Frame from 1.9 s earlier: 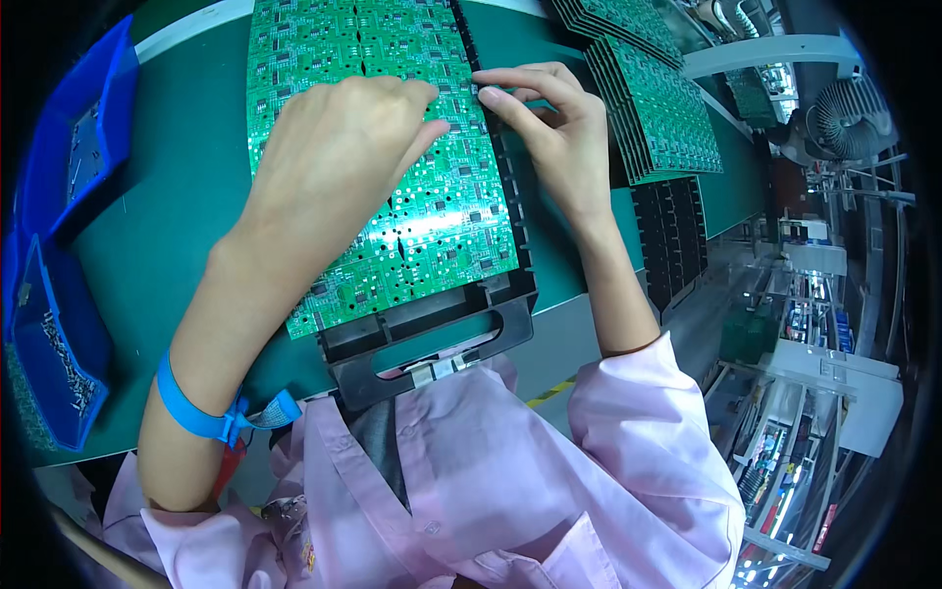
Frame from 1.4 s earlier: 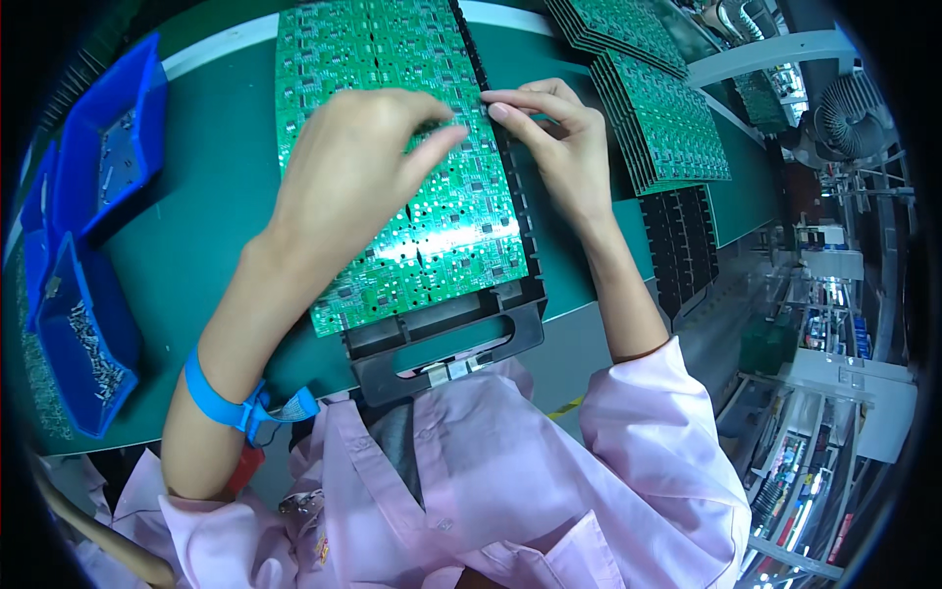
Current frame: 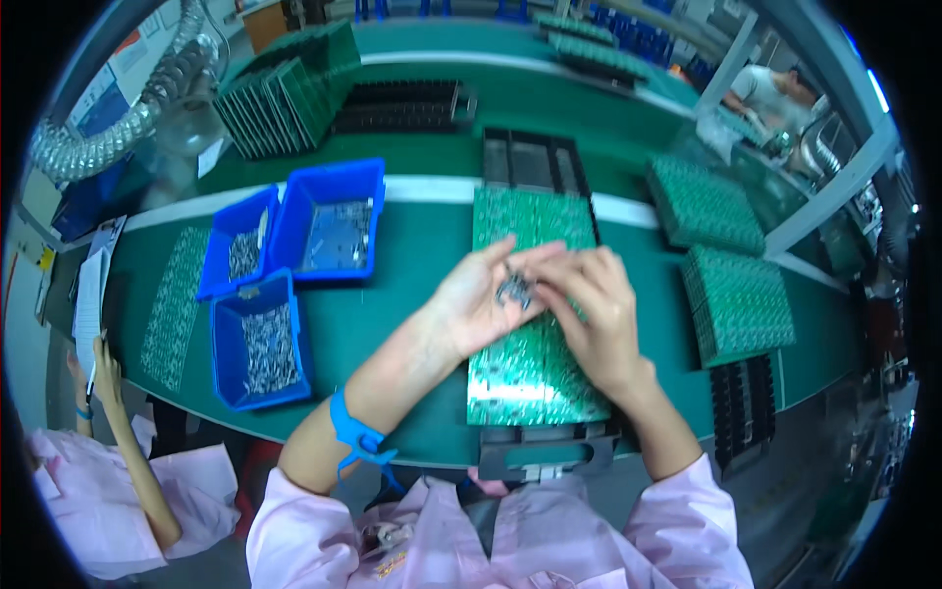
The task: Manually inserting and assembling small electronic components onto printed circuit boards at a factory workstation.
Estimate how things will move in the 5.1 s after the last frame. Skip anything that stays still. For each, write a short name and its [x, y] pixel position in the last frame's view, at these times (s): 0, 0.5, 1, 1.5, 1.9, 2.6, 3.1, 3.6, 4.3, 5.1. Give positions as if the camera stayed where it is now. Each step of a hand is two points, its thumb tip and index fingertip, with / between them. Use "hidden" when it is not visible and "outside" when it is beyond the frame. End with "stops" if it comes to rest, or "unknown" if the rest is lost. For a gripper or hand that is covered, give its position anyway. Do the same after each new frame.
small black capacitor: hidden hidden hidden hidden [629, 309] [603, 354] hidden hidden hidden hidden
left hand: [510, 238]/[557, 243] [531, 265]/[546, 286] [532, 304]/[534, 316] [573, 320]/[577, 329] [570, 328]/[571, 308] [560, 338]/[563, 315] [561, 339]/[562, 318] stops
right hand: [544, 293]/[538, 276] [563, 286]/[558, 275] [558, 315]/[552, 303] [603, 321]/[601, 320] [635, 307]/[625, 301] [609, 358]/[609, 353] unknown

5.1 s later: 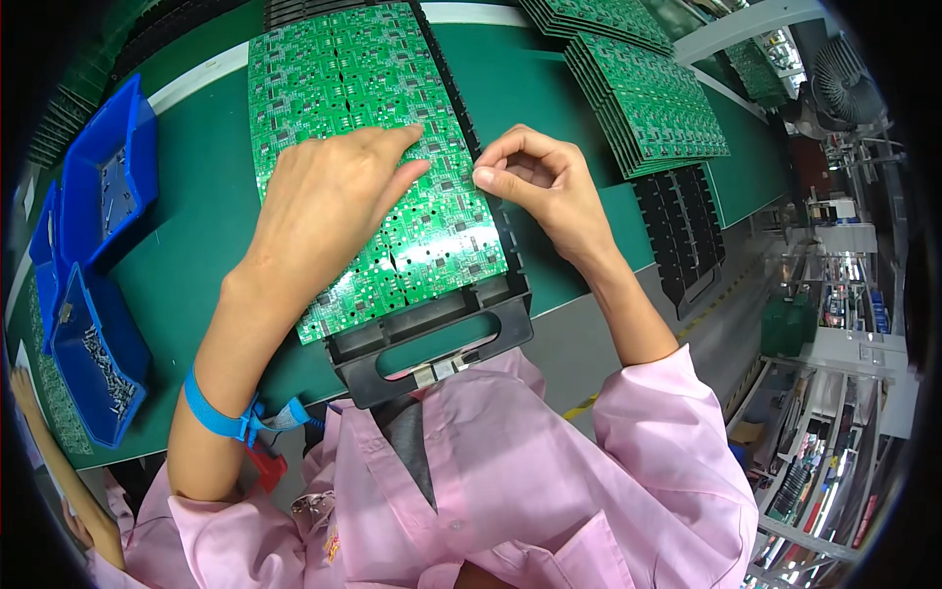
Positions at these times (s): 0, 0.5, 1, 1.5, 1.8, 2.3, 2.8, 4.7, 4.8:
handful of small black capacitors: hidden hidden hidden [264, 151] [264, 148] [241, 89] hidden hidden hidden
small black capacitor: hidden hidden hidden hidden hidden [403, 64] hidden [500, 200] [500, 214]
right hand: [480, 181]/[479, 174] [451, 203]/[464, 202] [537, 193]/[543, 195] [278, 164]/[247, 129] [270, 167]/[254, 141] [414, 80]/[393, 74] [419, 87]/[397, 88] [508, 199]/[507, 190] [504, 218]/[505, 207]

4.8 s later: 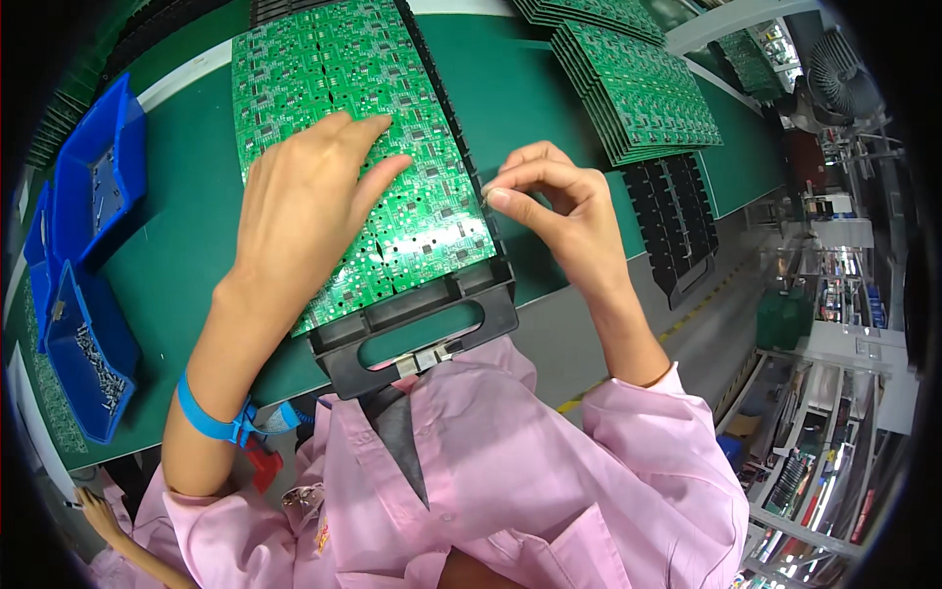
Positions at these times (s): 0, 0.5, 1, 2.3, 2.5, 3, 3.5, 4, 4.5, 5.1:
handful of small black capacitors: hidden hidden hidden hidden [301, 239] [340, 262] [342, 216] hidden hidden hidden
small black capacitor: hidden hidden hidden hidden hidden hidden [365, 236] [514, 213] [499, 252] [494, 257]
left hand: [383, 164]/[369, 130] [387, 163]/[370, 129] [388, 166]/[374, 132] [348, 101]/[407, 88] [294, 143]/[365, 85] [311, 199]/[369, 131] [302, 156]/[353, 104] [344, 212]/[414, 288] [395, 261]/[419, 211] [397, 263]/[421, 210]
right hand: [489, 206]/[490, 195] [488, 213]/[488, 201] [493, 216]/[491, 207] [522, 160]/[528, 142] [500, 195]/[505, 153] [393, 283]/[378, 268] [403, 258]/[394, 232] [511, 208]/[492, 193] [501, 250]/[503, 242] [499, 261]/[505, 252]

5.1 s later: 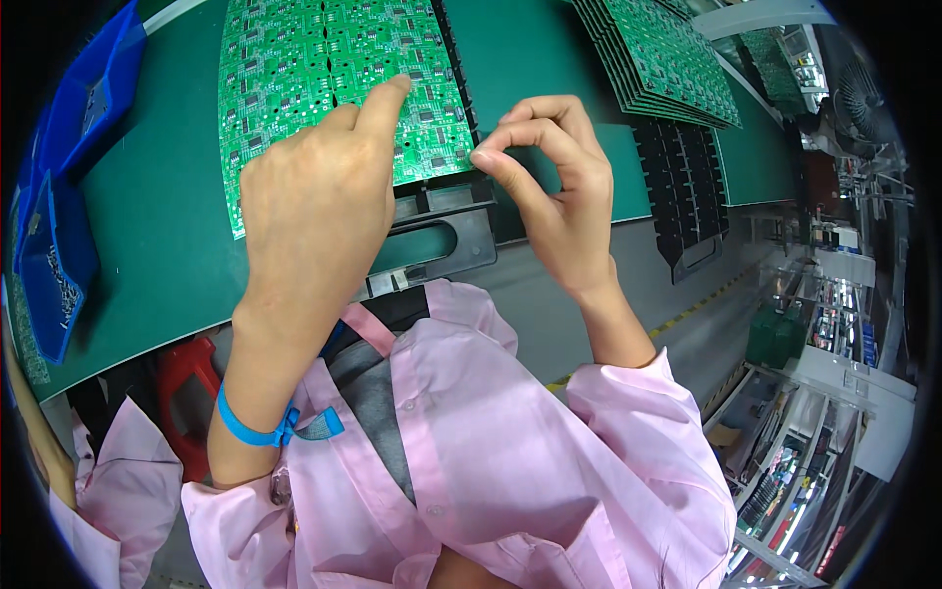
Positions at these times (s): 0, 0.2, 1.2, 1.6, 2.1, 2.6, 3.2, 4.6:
left hand: [358, 153]/[391, 92] [356, 154]/[389, 93] [360, 154]/[384, 98] [358, 150]/[382, 93] [315, 144]/[352, 52] [143, 541]/[112, 535] [143, 508]/[138, 506] [195, 558]/[173, 541]
right hand: [476, 165]/[484, 154] [478, 163]/[490, 155] [464, 146]/[474, 107] [459, 142]/[477, 107] [532, 82]/[532, 67] [330, 581]/outside [160, 410]/[94, 402] [135, 464]/[117, 481]

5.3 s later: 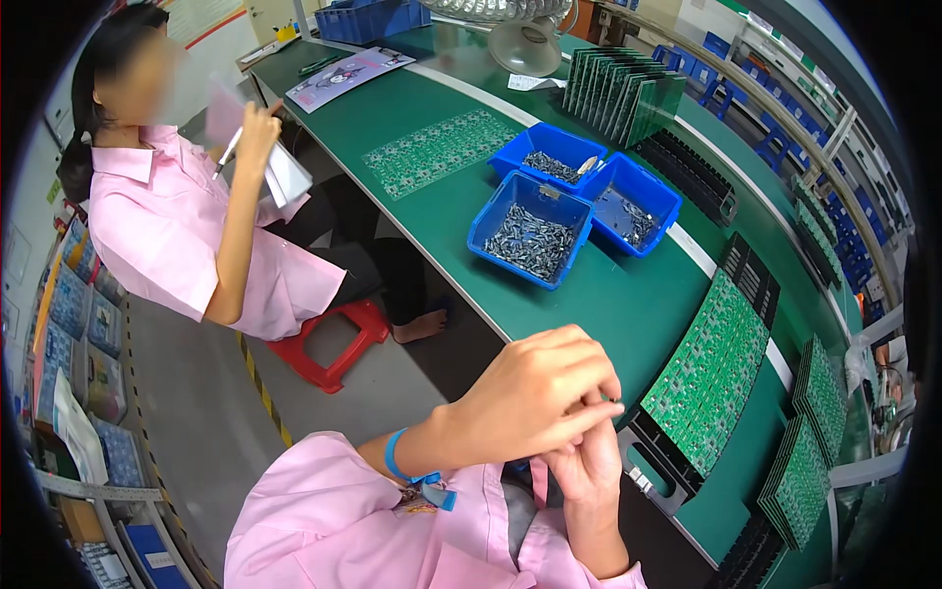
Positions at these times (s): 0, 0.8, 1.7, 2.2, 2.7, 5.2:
small black capacitor: hidden [647, 391] [635, 349] [648, 379] [716, 332] [719, 256]
left hand: [600, 405]/[604, 399] [627, 396]/[641, 388] [628, 359]/[641, 328] [640, 384]/[650, 341] [709, 337]/[719, 328] [718, 249]/[716, 249]
right hand: [596, 380]/[571, 373] [643, 390]/[625, 402] [652, 378]/[649, 360] [648, 380]/[650, 370] [727, 359]/[716, 351] [731, 284]/[737, 300]

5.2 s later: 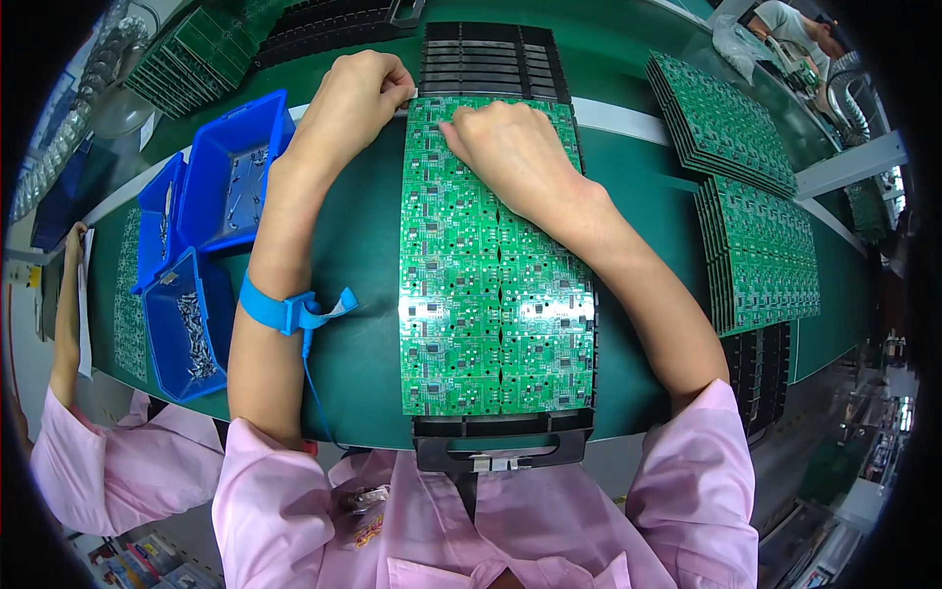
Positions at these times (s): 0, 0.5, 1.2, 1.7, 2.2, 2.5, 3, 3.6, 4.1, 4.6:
left hand: [399, 92]/[397, 93] [400, 93]/[399, 88] [394, 92]/[392, 89] [409, 84]/[409, 82] [413, 90]/[415, 93] [407, 91]/[412, 94] [407, 87]/[409, 89] [451, 60]/[442, 81] [476, 61]/[463, 79] [414, 97]/[412, 104]
right hand: [453, 129]/[488, 138] [453, 129]/[488, 138] [451, 133]/[488, 140] [462, 130]/[495, 139] [465, 129]/[494, 136] [459, 129]/[491, 135] [460, 125]/[492, 132] [507, 116]/[511, 120] [500, 117]/[504, 119] [475, 156]/[491, 158]

